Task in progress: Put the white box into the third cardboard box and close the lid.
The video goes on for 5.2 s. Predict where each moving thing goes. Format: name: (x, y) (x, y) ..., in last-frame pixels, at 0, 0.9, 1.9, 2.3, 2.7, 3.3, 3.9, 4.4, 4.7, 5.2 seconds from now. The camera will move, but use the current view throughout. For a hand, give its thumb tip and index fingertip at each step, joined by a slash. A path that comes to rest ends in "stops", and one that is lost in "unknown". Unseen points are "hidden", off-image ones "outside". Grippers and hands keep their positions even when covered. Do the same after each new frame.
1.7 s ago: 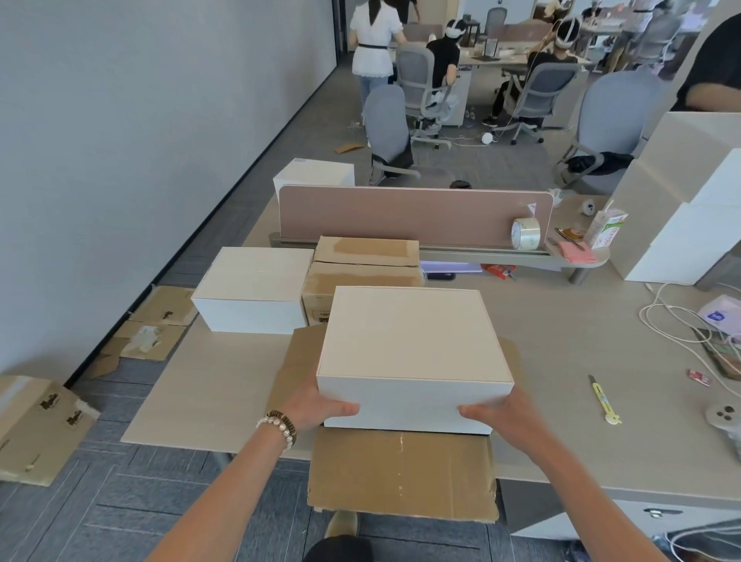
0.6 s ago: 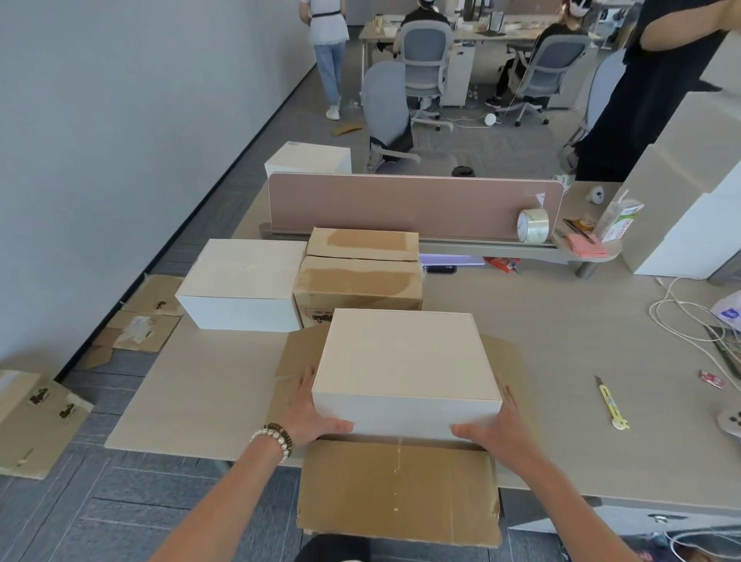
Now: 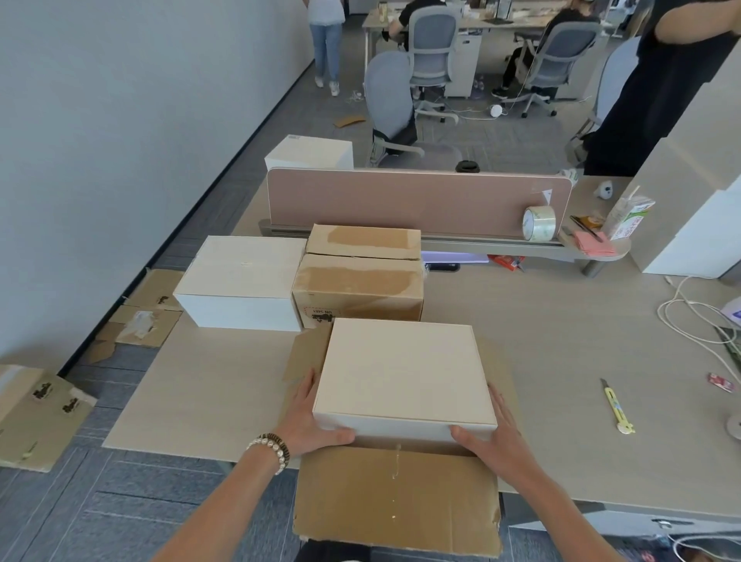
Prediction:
brown cardboard box: (398, 459) (398, 459) (405, 406) (412, 422) (412, 418) (399, 399) (400, 399) (400, 417) (403, 429) (406, 416)
left hand: (362, 445)/(334, 368) (331, 397)/(328, 394) (280, 362)/(270, 343) (289, 354)/(290, 356) (318, 342)/(334, 350) (348, 370)/(348, 347) (349, 371)/(348, 348) (326, 420)/(341, 399) (289, 468)/(326, 426) (302, 455)/(308, 426)
right hand: (449, 430)/(477, 379) (481, 409)/(495, 383) (534, 383)/(544, 361) (542, 371)/(544, 355) (506, 352)/(485, 361) (459, 381)/(462, 359) (456, 382)/(461, 356) (470, 425)/(470, 399) (501, 463)/(485, 421) (491, 471)/(493, 423)

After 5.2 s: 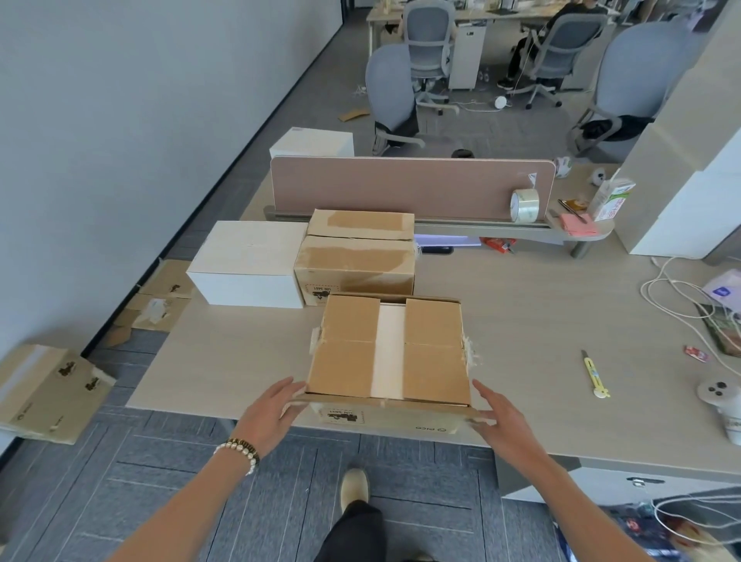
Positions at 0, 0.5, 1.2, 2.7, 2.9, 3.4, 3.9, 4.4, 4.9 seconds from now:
brown cardboard box: (389, 364) (392, 362) (392, 359) (396, 365) (395, 372) (393, 387) stops
left hand: (301, 405)/(307, 382) (339, 358)/(309, 321) (347, 328)/(321, 307) (355, 297)/(335, 279) (352, 306)/(330, 286) (341, 301)/(322, 300) (338, 287)/(332, 289) (324, 290)/(335, 311) (346, 349)/(335, 341)
right hand: (467, 419)/(471, 379) (456, 353)/(479, 338) (438, 337)/(468, 327) (440, 305)/(457, 305) (441, 311)/(455, 312) (453, 304)/(461, 312) (455, 288)/(455, 297) (484, 299)/(458, 315) (446, 353)/(460, 339)

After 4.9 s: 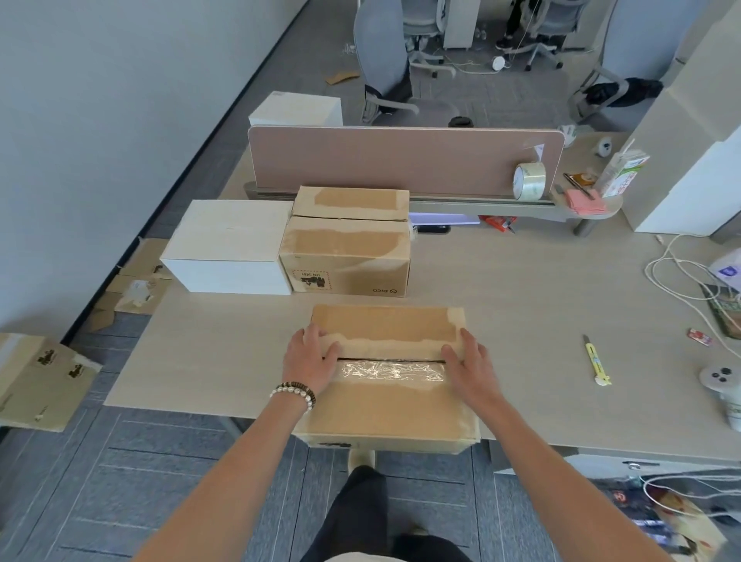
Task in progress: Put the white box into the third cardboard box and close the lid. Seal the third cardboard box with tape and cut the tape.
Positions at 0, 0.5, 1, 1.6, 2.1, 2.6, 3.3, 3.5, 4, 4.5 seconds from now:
brown cardboard box: (388, 375) (389, 379) (396, 361) (400, 361) (395, 355) (389, 350) (410, 346) stops
left hand: (337, 344)/(325, 335) (336, 343)/(323, 318) (345, 308)/(334, 287) (351, 287)/(339, 265) (354, 285)/(340, 262) (357, 279)/(343, 266) (469, 201)/(466, 201) (493, 183)/(484, 188) (529, 156)/(515, 164) (535, 152)/(527, 163)
right hand: (446, 347)/(460, 330) (442, 350)/(457, 325) (446, 320)/(459, 297) (448, 296)/(461, 272) (447, 295)/(460, 271) (447, 295)/(460, 277) (516, 224)/(520, 224) (534, 205)/(540, 204) (528, 175)/(543, 180) (525, 176)/(543, 180)

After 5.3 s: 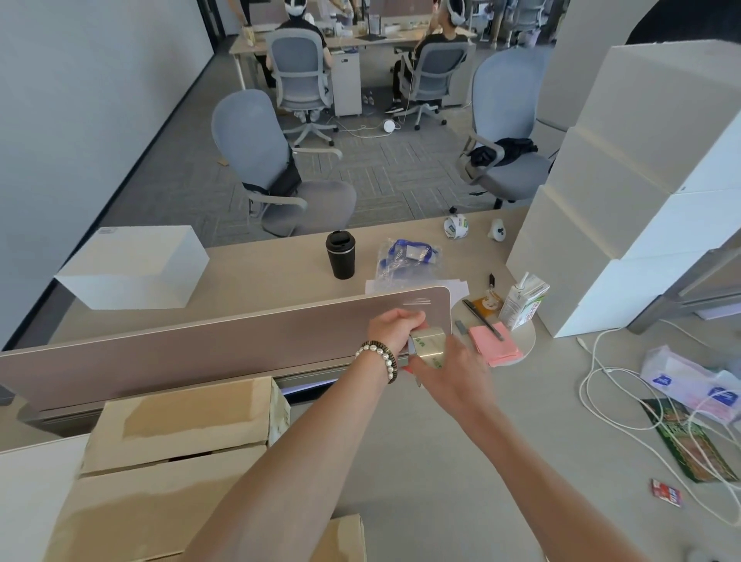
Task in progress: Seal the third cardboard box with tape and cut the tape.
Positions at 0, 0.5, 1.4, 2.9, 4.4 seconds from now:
roll of clear tape: (427, 348) (397, 424) outside outside outside
left hand: (426, 318)/(421, 323) (372, 386)/(367, 381) outside outside outside
right hand: (414, 356)/(438, 355) (386, 450)/(408, 430) outside outside outside

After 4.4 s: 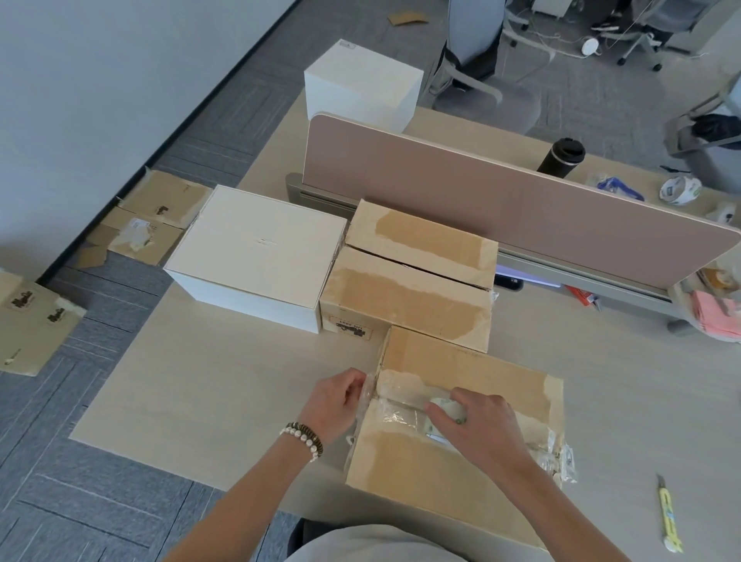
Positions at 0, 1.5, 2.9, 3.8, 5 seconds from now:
roll of clear tape: (446, 421) (514, 438) (558, 448) (579, 453) (599, 463)
left hand: (357, 388)/(367, 387) (436, 436)/(394, 360) (440, 441)/(400, 366) (499, 462)/(468, 378) (537, 472)/(515, 395)
right hand: (430, 404)/(461, 423) (495, 413)/(545, 444) (537, 420)/(570, 453) (561, 430)/(604, 469) (581, 446)/(631, 475)

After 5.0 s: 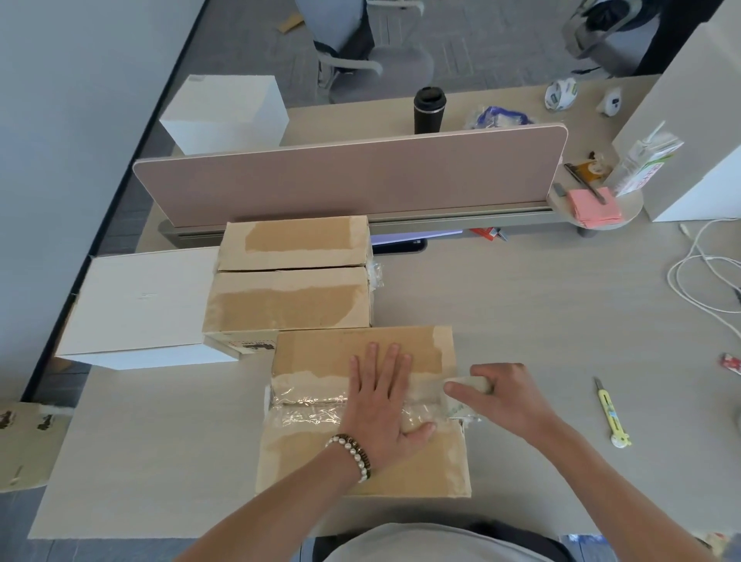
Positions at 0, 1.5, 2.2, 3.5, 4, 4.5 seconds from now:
roll of clear tape: (465, 397) (484, 403) (484, 410) (492, 410) (494, 413) (499, 413)
left hand: (432, 423)/(402, 357) (458, 438)/(435, 362) (434, 444)/(411, 370) (434, 445)/(411, 373) (433, 445)/(425, 381) (459, 391)/(464, 387)
right hand: (448, 386)/(495, 399) (475, 400)/(497, 403) (469, 411)/(502, 409) (481, 409)/(499, 392) (487, 405)/(504, 393) (489, 410)/(515, 397)

